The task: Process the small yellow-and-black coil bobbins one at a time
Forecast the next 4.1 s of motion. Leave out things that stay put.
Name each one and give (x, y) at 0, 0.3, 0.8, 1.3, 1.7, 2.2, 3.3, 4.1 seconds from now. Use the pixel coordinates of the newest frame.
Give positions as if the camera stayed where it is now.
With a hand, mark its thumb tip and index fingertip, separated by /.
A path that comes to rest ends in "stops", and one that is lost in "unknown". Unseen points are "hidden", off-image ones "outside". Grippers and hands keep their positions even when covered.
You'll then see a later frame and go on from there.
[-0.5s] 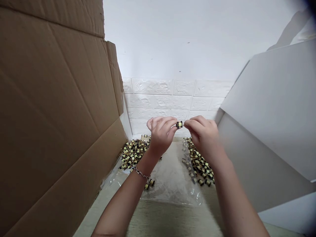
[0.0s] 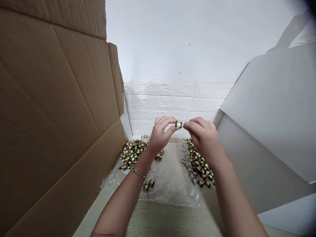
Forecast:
left hand: (180, 127)/(179, 125) (178, 126)/(179, 124) (177, 128)/(178, 124) (184, 126)/(185, 128) (181, 124)/(183, 128) (180, 124)/(183, 128) (180, 124)/(182, 129) (180, 124)/(183, 126)

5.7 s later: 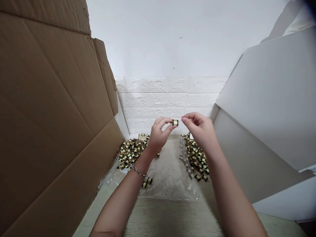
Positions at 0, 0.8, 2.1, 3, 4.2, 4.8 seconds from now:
small yellow-and-black coil bobbin: (175, 122) (173, 121) (181, 129) (175, 126) (179, 127) (182, 130)
left hand: (176, 125)/(176, 124) (174, 122)/(174, 120) (188, 136)/(185, 127) (182, 131)/(179, 124) (184, 132)/(182, 126) (182, 128)/(186, 132)
right hand: (183, 119)/(182, 120) (184, 119)/(187, 123) (182, 123)/(192, 133) (189, 115)/(188, 117) (185, 119)/(191, 132) (185, 118)/(189, 131)

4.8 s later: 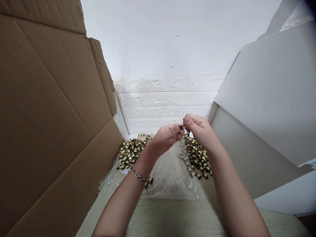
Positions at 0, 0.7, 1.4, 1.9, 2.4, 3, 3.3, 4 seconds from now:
small yellow-and-black coil bobbin: (181, 128) (179, 135) hidden hidden (175, 123) stops
left hand: (181, 127)/(185, 131) (177, 134)/(178, 141) (173, 142)/(170, 144) (171, 132)/(166, 136) (176, 126)/(173, 126) (174, 125)/(172, 122) (175, 126)/(173, 122) (179, 126)/(177, 121)
right hand: (184, 117)/(188, 129) (176, 126)/(182, 136) (167, 134)/(169, 140) (167, 128)/(170, 132) (175, 124)/(179, 132) (180, 124)/(178, 124) (181, 122)/(179, 124) (185, 123)/(182, 125)

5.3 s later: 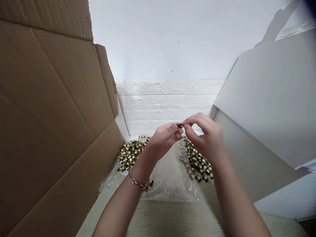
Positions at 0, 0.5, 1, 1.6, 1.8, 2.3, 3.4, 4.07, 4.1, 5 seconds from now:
small yellow-and-black coil bobbin: (179, 127) (177, 124) (177, 124) (176, 125) (177, 125) (170, 134) (176, 126) (180, 127) (180, 127) (179, 124)
left hand: (176, 123)/(185, 128) (174, 121)/(178, 126) (173, 120)/(178, 126) (172, 120)/(178, 125) (173, 121)/(180, 125) (168, 130)/(172, 137) (177, 128)/(174, 126) (178, 126)/(183, 126) (178, 125)/(183, 127) (177, 124)/(179, 122)
right hand: (187, 125)/(184, 127) (182, 125)/(180, 126) (184, 125)/(181, 127) (185, 123)/(181, 125) (186, 123)/(183, 125) (178, 131)/(175, 133) (183, 125)/(181, 127) stops

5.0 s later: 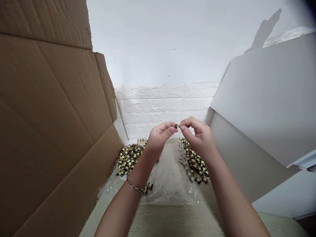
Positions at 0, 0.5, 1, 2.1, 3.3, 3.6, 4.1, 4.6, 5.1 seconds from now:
left hand: (175, 127)/(176, 125) (169, 124)/(172, 128) (173, 127)/(178, 134) (170, 125)/(176, 131) (175, 128)/(172, 123) (177, 130)/(175, 125) (177, 130)/(176, 125) (175, 127)/(179, 130) (174, 128)/(178, 133)
right hand: (182, 127)/(180, 129) (176, 128)/(174, 129) (184, 130)/(180, 132) (180, 128)/(177, 130) (182, 122)/(176, 124) (178, 127)/(176, 127) (179, 126)/(179, 128) (182, 127)/(180, 129) (182, 128)/(180, 131)

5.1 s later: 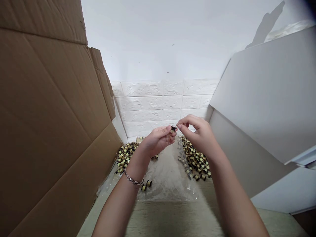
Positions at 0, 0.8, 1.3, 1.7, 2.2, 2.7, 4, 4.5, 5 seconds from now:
small yellow-and-black coil bobbin: (173, 129) (171, 125) (173, 124) (174, 123) (170, 125) (170, 123) (173, 125) (173, 127) (177, 124)
left hand: (172, 126)/(176, 130) (168, 122)/(173, 126) (168, 121)/(175, 125) (178, 132)/(171, 117) (171, 127)/(167, 115) (173, 126)/(170, 120) (171, 123)/(175, 126) (171, 125)/(177, 128) (171, 129)/(165, 113)
right hand: (180, 125)/(178, 129) (179, 124)/(177, 126) (181, 123)/(179, 124) (181, 122)/(180, 125) (176, 125)/(176, 129) (178, 125)/(177, 128) (180, 124)/(177, 127) (181, 125)/(180, 128) (185, 123)/(185, 128)

